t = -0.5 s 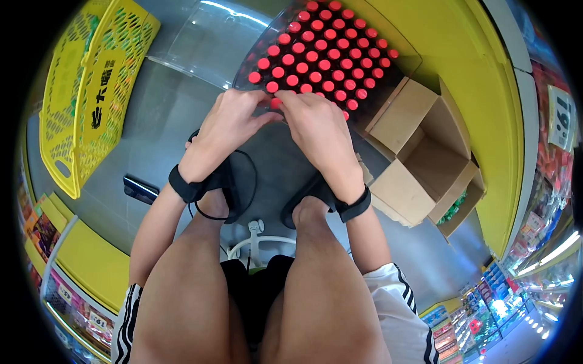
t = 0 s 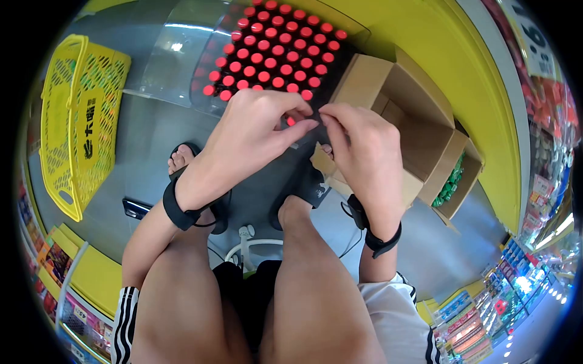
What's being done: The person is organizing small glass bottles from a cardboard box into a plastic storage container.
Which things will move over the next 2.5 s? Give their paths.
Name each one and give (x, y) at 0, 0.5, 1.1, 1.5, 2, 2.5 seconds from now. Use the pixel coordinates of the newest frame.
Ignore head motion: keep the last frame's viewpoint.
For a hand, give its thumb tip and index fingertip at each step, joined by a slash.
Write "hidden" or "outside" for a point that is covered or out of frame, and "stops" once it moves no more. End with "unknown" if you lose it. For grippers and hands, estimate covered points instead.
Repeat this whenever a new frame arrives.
small dark glass bottle with red cap: (232, 111) (250, 115) hidden hidden hidden hidden
left hand: (314, 118)/(312, 106) (394, 100)/(390, 93) (386, 116)/(388, 108) (364, 110)/(366, 112) (361, 116)/(359, 113) (356, 119)/(358, 121)
right hand: (336, 120)/(335, 114) (417, 132)/(416, 128) (395, 113)/(388, 101) (358, 97)/(347, 76) (362, 92)/(359, 86) (367, 88)/(362, 85)

